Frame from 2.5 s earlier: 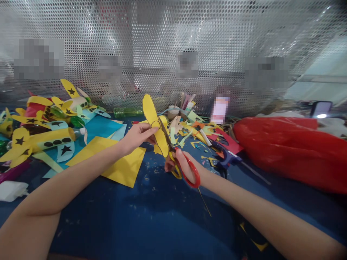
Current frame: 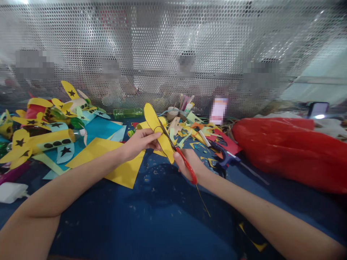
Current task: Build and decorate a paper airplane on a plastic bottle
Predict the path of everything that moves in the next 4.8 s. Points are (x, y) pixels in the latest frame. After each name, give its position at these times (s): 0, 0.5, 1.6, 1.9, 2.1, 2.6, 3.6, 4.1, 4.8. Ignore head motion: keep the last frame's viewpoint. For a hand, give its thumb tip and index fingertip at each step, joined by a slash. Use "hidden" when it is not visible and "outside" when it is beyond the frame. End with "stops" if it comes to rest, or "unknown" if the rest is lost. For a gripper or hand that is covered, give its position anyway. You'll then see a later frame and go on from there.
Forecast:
yellow paper propeller cutout: (158, 132) (158, 133) (157, 142) (154, 142) (156, 147) (164, 162) (168, 163) stops
red and yellow handled scissors: (176, 150) (176, 150) (183, 135) (176, 137) stops
blue hot glue gun: (226, 157) (226, 157) (226, 157) (226, 157) (226, 157) (226, 157) (223, 151) (234, 134) (233, 136)
left hand: (163, 133)/(161, 140) (165, 133)/(163, 143) (164, 147)/(161, 151) (163, 145)/(160, 146) (164, 150)/(162, 150) (154, 151)/(161, 152) (170, 169)/(167, 167) stops
right hand: (168, 151)/(180, 164) (174, 144)/(180, 163) (177, 142)/(183, 136) (175, 144)/(173, 142) (165, 155)/(166, 150) (175, 152)/(171, 158) (218, 156)/(234, 168) (225, 136)/(228, 137) (218, 137)/(223, 140)

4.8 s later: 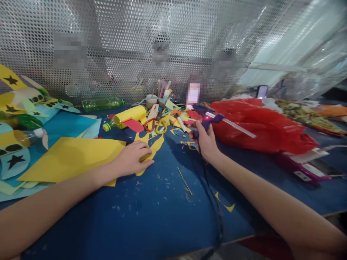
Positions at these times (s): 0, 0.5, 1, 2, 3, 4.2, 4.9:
blue hot glue gun: (207, 118) (189, 130) (179, 141) (177, 149) (187, 132) (183, 136) (185, 137)
yellow bottle airplane with red wings: (129, 116) (129, 116) (129, 116) (129, 116) (129, 116) (134, 116) (138, 105)
left hand: (153, 160)/(151, 157) (152, 157)/(152, 156) (150, 156)/(150, 157) (149, 156)/(146, 164) (141, 137)/(139, 148) (121, 132)/(123, 112) (129, 130)/(111, 105)
right hand: (195, 120)/(199, 123) (177, 134)/(178, 136) (170, 147)/(177, 155) (165, 155)/(180, 163) (179, 130)/(182, 143) (175, 135)/(176, 147) (175, 137)/(175, 147)

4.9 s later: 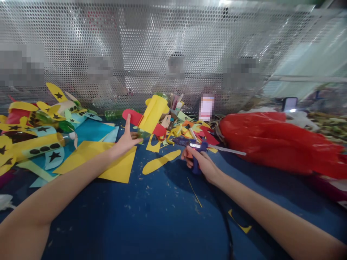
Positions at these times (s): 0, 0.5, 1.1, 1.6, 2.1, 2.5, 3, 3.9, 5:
blue hot glue gun: (195, 147) (194, 147) (193, 148) (193, 148) (181, 168) (179, 178) (177, 180) (180, 176) (195, 145)
yellow bottle airplane with red wings: (152, 116) (144, 112) (141, 110) (147, 113) (155, 123) (149, 124) (147, 122) (147, 122) (139, 124)
left hand: (143, 138)/(129, 116) (139, 132)/(126, 119) (133, 127)/(136, 127) (135, 118)/(139, 130) (153, 138)/(155, 138) (156, 138)/(155, 141) (155, 136)/(154, 139) (155, 135)/(153, 139) (146, 135)/(146, 137)
right hand: (185, 146)/(185, 156) (185, 146)/(184, 157) (185, 147)/(184, 157) (184, 147)/(183, 157) (173, 172)/(177, 173) (174, 177)/(179, 179) (174, 175)/(178, 178) (179, 175)/(179, 175) (187, 156)/(194, 162)

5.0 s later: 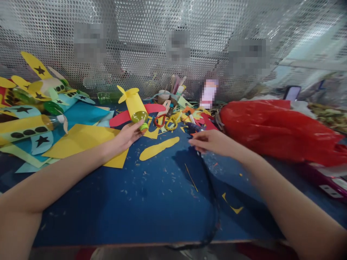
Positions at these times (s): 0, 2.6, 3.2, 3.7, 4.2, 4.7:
yellow paper propeller cutout: (159, 148) (141, 133) (140, 134) (141, 134) (144, 134) (143, 123)
yellow bottle airplane with red wings: (136, 107) (139, 107) (141, 107) (144, 109) (147, 114) (151, 107)
left hand: (144, 120)/(144, 122) (145, 124)/(146, 122) (147, 123)/(149, 123) (150, 125)/(152, 123) (144, 118)/(151, 117) (127, 98)/(146, 110)
right hand: (187, 142)/(192, 148) (146, 130)/(152, 132) (147, 132)/(152, 133) (147, 134)/(152, 134) (147, 136)/(148, 129) (155, 124)/(148, 118)

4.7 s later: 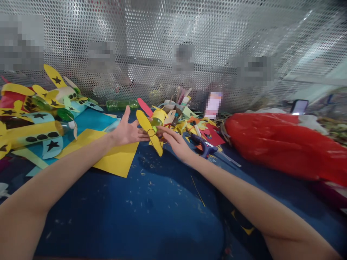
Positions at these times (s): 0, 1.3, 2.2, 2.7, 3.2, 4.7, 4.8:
yellow paper propeller cutout: (151, 133) (129, 113) (133, 119) stops
blue hot glue gun: (206, 147) hidden (203, 144) (229, 145) (224, 144) (228, 149) (228, 149)
yellow bottle airplane with red wings: (159, 118) (158, 119) (160, 126) stops
large yellow paper sheet: (103, 152) (103, 152) (100, 148) (111, 139) (95, 141) (101, 142) (101, 142)
white marker with black cap: (197, 131) (197, 131) (197, 131) (197, 131) (197, 131) (173, 151) (172, 150)
left hand: (137, 109)/(153, 120) (131, 114)/(132, 114) (135, 160)/(129, 150) (112, 158)/(124, 151) (111, 141)/(102, 142) (144, 136)/(148, 126) (148, 143)/(152, 134)
right hand: (162, 134)/(155, 127) (171, 127)/(175, 118) (200, 155)/(204, 157) (223, 149)/(226, 151) (216, 150)/(223, 154) (174, 153)/(171, 151) (173, 154)/(171, 150)

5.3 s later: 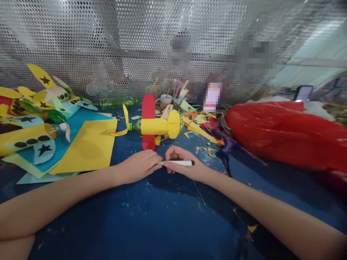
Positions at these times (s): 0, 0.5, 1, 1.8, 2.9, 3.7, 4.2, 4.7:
yellow paper propeller cutout: (127, 121) (127, 121) (127, 121) (127, 121) (123, 113) (138, 111) (142, 118) (140, 122)
yellow bottle airplane with red wings: (154, 126) (154, 126) (154, 126) (154, 126) (153, 120) (164, 127) (170, 131) (170, 130)
white marker with black cap: (178, 163) (174, 159) (175, 159) (182, 142) (178, 161) (179, 161) (185, 150) (187, 147)
left hand: (162, 164)/(161, 163) (158, 161)/(155, 165) (158, 162)/(157, 167) (140, 132)/(145, 131) (137, 130)/(138, 117) (148, 134)/(150, 126) (153, 139)/(157, 125) (154, 139)/(155, 126)
right hand: (164, 163)/(168, 160) (166, 158)/(164, 159) (166, 158)/(165, 160) (188, 134)/(184, 140) (180, 155)/(170, 161) (181, 157)/(170, 161) (181, 142)/(178, 148) (183, 138)/(184, 147)

